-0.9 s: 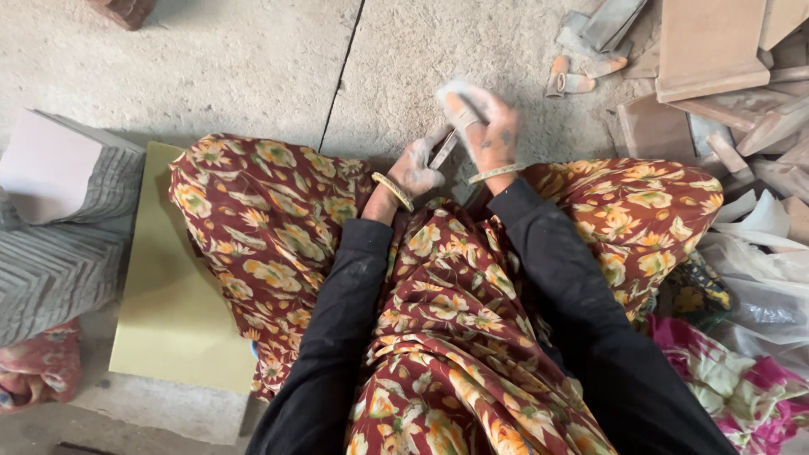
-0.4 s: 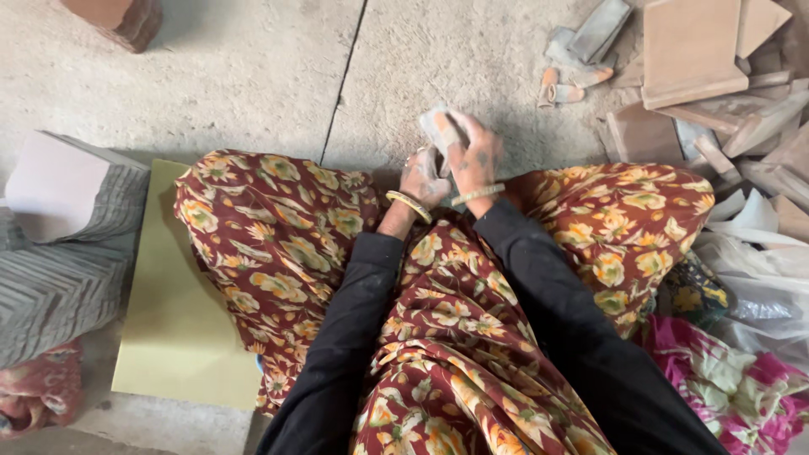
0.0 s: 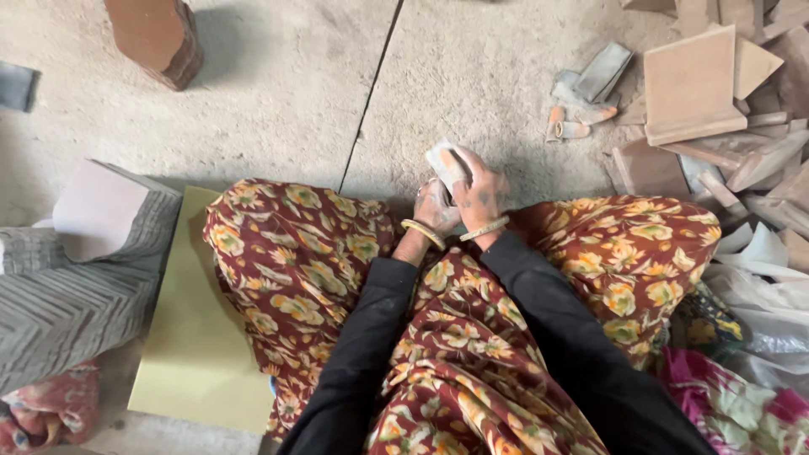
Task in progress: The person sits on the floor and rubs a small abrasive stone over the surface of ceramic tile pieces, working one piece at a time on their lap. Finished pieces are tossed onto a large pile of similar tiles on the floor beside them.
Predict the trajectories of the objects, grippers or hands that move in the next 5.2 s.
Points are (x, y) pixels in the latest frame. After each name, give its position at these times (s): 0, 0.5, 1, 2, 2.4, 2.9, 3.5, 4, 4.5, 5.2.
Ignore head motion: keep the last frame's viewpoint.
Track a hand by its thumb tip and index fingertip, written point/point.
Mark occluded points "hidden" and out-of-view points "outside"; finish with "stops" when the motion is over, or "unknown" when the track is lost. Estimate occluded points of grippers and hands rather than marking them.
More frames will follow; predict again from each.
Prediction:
small grey abrasive pad: (445, 163) (439, 161) (440, 147) (445, 133) (441, 137) (407, 156) (410, 156) (411, 158) (412, 155) (451, 152)
brown ceramic tile piece: (449, 195) (438, 192) (444, 183) (449, 179) (446, 177) (409, 196) (408, 187) (407, 184) (411, 181) (452, 186)
left hand: (471, 201)/(460, 183) (449, 205)/(450, 182) (457, 188)/(459, 171) (452, 198)/(451, 165) (451, 198)/(453, 154) (420, 200)/(415, 172) (414, 203)/(412, 186) (411, 198)/(401, 192) (420, 193)/(410, 183) (446, 206)/(440, 193)
right hand: (466, 167)/(463, 143) (458, 167)/(452, 144) (458, 155)/(453, 128) (457, 136)/(456, 118) (454, 129)/(457, 139) (419, 152)/(423, 152) (419, 157)/(422, 156) (426, 155)/(429, 140) (429, 154)/(429, 141) (464, 157)/(467, 145)

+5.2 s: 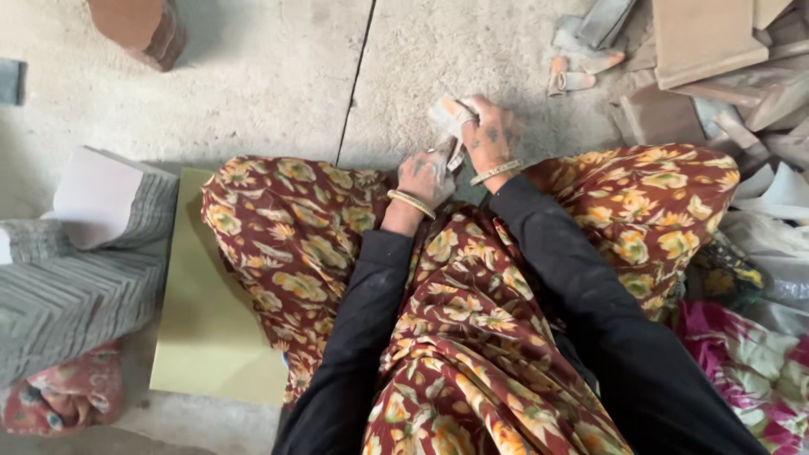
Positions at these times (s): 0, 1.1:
small grey abrasive pad: (450, 116) (411, 123)
brown ceramic tile piece: (454, 153) (394, 155)
left hand: (449, 174)/(442, 162) (393, 165)/(394, 158)
right hand: (464, 121)/(466, 107) (426, 135)/(427, 121)

